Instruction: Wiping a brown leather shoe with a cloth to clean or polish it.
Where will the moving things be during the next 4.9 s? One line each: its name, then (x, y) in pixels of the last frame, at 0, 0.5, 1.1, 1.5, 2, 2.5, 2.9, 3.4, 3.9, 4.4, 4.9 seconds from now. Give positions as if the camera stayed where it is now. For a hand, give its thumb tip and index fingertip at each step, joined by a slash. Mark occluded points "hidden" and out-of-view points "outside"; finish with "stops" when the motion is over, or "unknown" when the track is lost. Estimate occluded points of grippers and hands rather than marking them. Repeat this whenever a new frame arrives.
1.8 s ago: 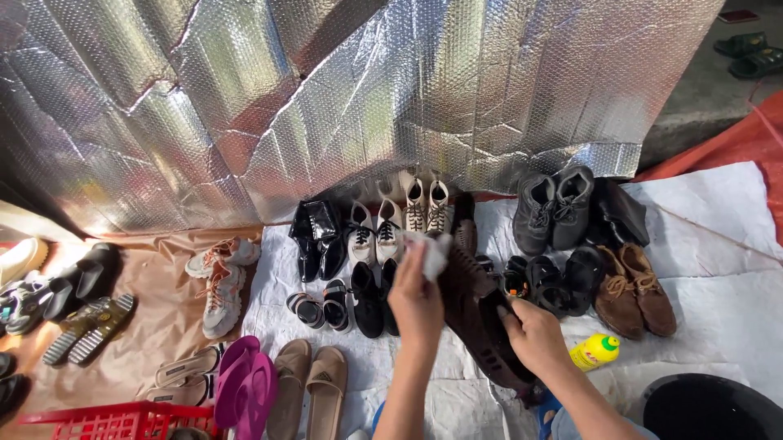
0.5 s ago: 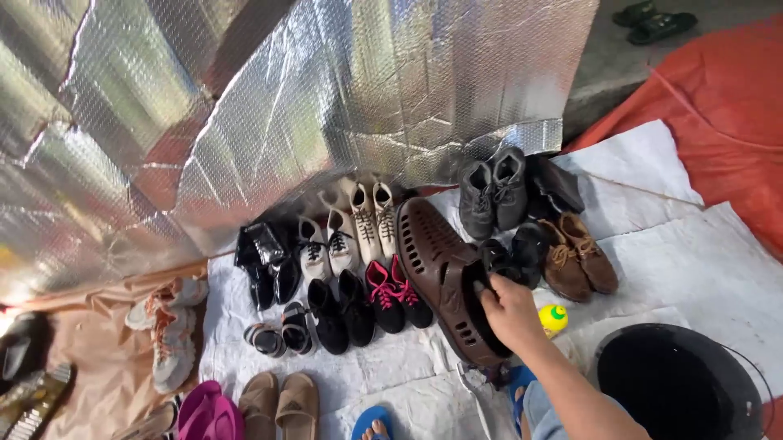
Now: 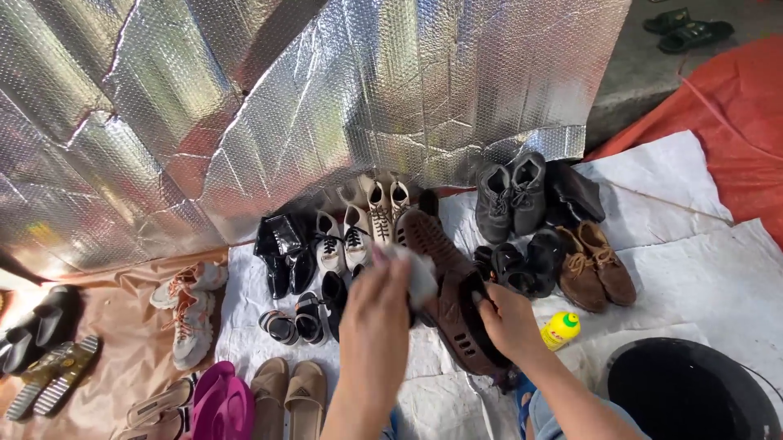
brown perforated shoe: (455, 291) (474, 265) (443, 310) (472, 260) (451, 287) (460, 265) (461, 270) (461, 271) (461, 286) (473, 270) (448, 317)
grey and purple cloth: (411, 274) (467, 290) (391, 257) (458, 294) (395, 272) (452, 295) (448, 295) (448, 294) (429, 281) (452, 300) (420, 292)
left hand: (406, 295)/(416, 278) (468, 315)/(480, 293) (387, 286)/(390, 252) (445, 320)/(455, 291) (402, 302)/(394, 271) (446, 324)/(453, 294) (443, 324)/(449, 292) (443, 323)/(449, 292) (429, 307)/(426, 277) (433, 327)/(453, 298) (420, 310)/(424, 287)
right hand: (480, 297)/(484, 309) (493, 293)/(482, 293) (467, 307)/(461, 308) (491, 286)/(485, 288) (479, 295)/(474, 295) (483, 288)/(481, 293) (479, 289)/(477, 292) (480, 287)/(477, 288) (484, 296)/(482, 300) (496, 287)/(494, 289) (469, 311)/(462, 295)

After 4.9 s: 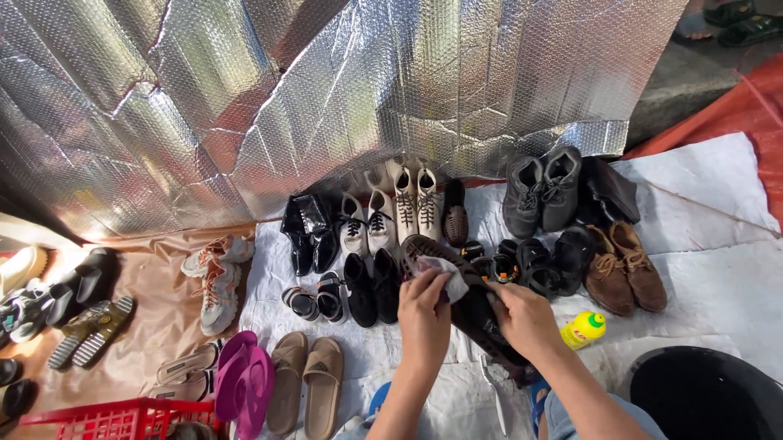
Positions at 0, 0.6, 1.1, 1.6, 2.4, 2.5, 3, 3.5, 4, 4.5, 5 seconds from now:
brown perforated shoe: (469, 303) (453, 327) (433, 298) (468, 289) (490, 252) (474, 264) (460, 273) (451, 274) (448, 274) (441, 275) (431, 278)
grey and purple cloth: (443, 276) (416, 285) (469, 293) (401, 259) (507, 294) (499, 289) hidden hidden hidden hidden hidden
left hand: (442, 294)/(448, 271) (416, 298)/(424, 282) (462, 315)/(478, 293) (403, 279)/(400, 257) (506, 319)/(514, 303) (498, 310)/(505, 297) (472, 306)/(474, 294) (476, 321)/(474, 290) (459, 301)/(459, 290) (456, 293)/(459, 290) (451, 290)/(455, 293)
right hand: (491, 299)/(484, 283) (472, 320)/(465, 309) (488, 311)/(489, 312) (497, 292)/(498, 289) (522, 270)/(523, 270) (517, 284)/(512, 275) (490, 296)/(491, 291) (481, 300)/(482, 303) (486, 307)/(478, 304) (470, 303)/(469, 304) (457, 310)/(457, 307)

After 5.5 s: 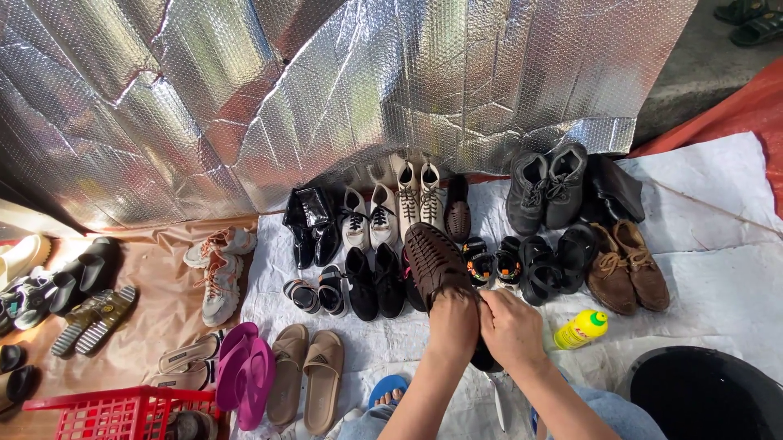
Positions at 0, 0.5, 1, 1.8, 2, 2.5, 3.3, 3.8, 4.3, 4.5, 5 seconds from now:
brown perforated shoe: (444, 276) (455, 261) (464, 268) (480, 277) (488, 258) (500, 250) (518, 252) (484, 276) (482, 336) (491, 331) (460, 341)
grey and purple cloth: hidden hidden hidden (412, 260) (465, 270) (490, 289) (504, 305) (463, 284) (407, 275) (415, 269) (420, 280)
left hand: (461, 301)/(465, 304) (471, 295)/(472, 286) (480, 316)/(485, 311) (420, 281)/(409, 252) (469, 300)/(481, 279) (511, 330)/(521, 315) (529, 357)/(531, 329) (472, 309)/(478, 292) (401, 284)/(406, 264) (420, 294)/(421, 266) (419, 300)/(434, 275)
right hand: (486, 297)/(481, 294) (492, 291)/(488, 290) (497, 283)/(499, 284) (510, 282)/(515, 286) (519, 278)/(519, 272) (513, 283)/(507, 275) (522, 279)/(516, 277) (496, 297)/(489, 295) (495, 330)/(491, 312) (501, 319)/(493, 302) (492, 334)/(470, 319)

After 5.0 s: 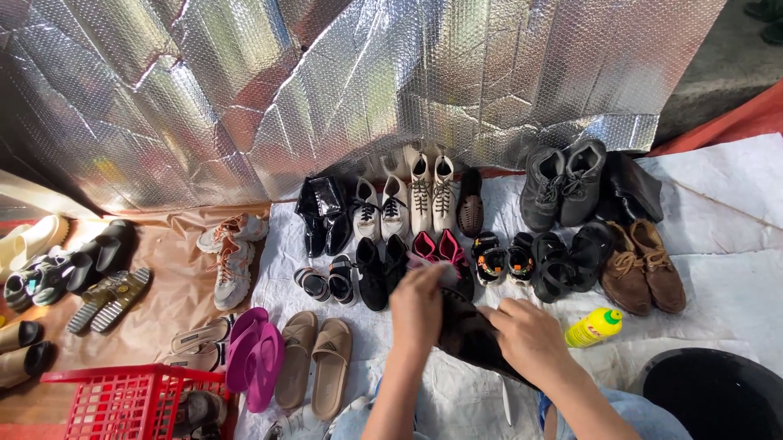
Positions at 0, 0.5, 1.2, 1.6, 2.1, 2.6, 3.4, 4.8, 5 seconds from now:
brown perforated shoe: (471, 332) (487, 303) (515, 265) (550, 223) (501, 237) (480, 316) (471, 256) stops
grey and purple cloth: (433, 270) (440, 253) (475, 258) (519, 289) (502, 286) (416, 252) (502, 279) (492, 286) (497, 285)
left hand: (432, 290)/(448, 265) (445, 275)/(448, 254) (481, 282)/(490, 266) (527, 321)/(540, 310) (516, 304)/(523, 292) (408, 258)/(414, 245) (495, 296)/(496, 270) (480, 282)/(480, 272) (493, 307)/(487, 292)
right hand: (504, 327)/(482, 311) (509, 302)/(509, 298) (538, 284)/(531, 277) (564, 254)/(555, 240) (521, 263)/(518, 265) (495, 300)/(489, 300) (503, 286)/(504, 286) (508, 287)/(501, 275) (504, 286)/(499, 274)

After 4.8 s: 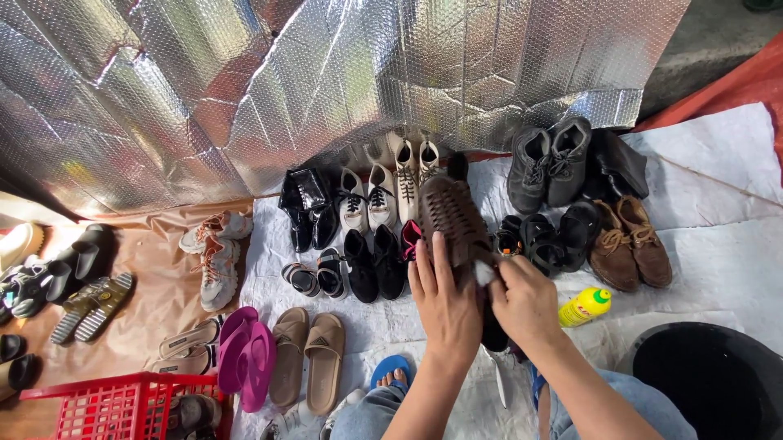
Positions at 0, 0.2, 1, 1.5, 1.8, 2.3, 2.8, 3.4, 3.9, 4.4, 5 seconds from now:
brown perforated shoe: (462, 242) (459, 246) (443, 255) (421, 259) (430, 266) (435, 268) (432, 274) (407, 275) (394, 277) (367, 265) (370, 259)
grey and purple cloth: (483, 274) (488, 273) (478, 299) (475, 274) (480, 296) (512, 269) (554, 234) (409, 254) (460, 283) (386, 261) (450, 312)
left hand: (471, 271)/(470, 262) (485, 296)/(478, 281) (408, 253)/(431, 238) (384, 255)/(419, 235) (387, 257)/(425, 242) (393, 260)/(431, 248) (391, 260)/(435, 249) (367, 262)/(407, 233) (357, 260)/(418, 244) (337, 258)/(392, 239) (332, 269)/(356, 238)
right hand: (499, 275)/(492, 263) (495, 274)/(490, 261) (496, 282)/(483, 257) (457, 309)/(451, 283) (477, 281)/(480, 255) (474, 284)/(473, 259) (582, 209)/(570, 184) (424, 274)/(413, 261) (470, 292)/(461, 272) (403, 277)/(386, 262) (455, 342)/(453, 314)

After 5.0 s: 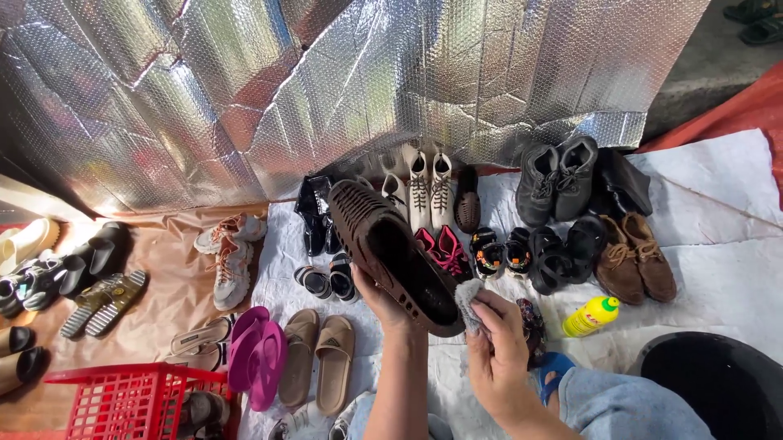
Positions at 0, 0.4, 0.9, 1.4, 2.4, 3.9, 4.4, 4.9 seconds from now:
brown perforated shoe: (391, 254) (387, 263) (400, 239) (462, 284) (412, 254) (476, 249) (488, 266) (491, 288)
grey and purple cloth: (470, 302) (463, 306) (440, 276) (410, 193) (470, 317) (498, 229) (527, 204) (508, 187)
left hand: (356, 262)/(378, 235) (351, 277)/(379, 241) (378, 264)/(403, 245) (440, 256)/(432, 231) (373, 252)/(404, 229) (488, 276)/(438, 228) (464, 267)/(468, 242) (450, 266)/(482, 263)
right hand: (474, 330)/(473, 304) (459, 329)/(455, 314) (431, 294)/(422, 283) (412, 209)/(399, 205) (486, 330)/(474, 327) (511, 238)/(508, 224) (528, 207)/(533, 182) (518, 189)/(517, 172)

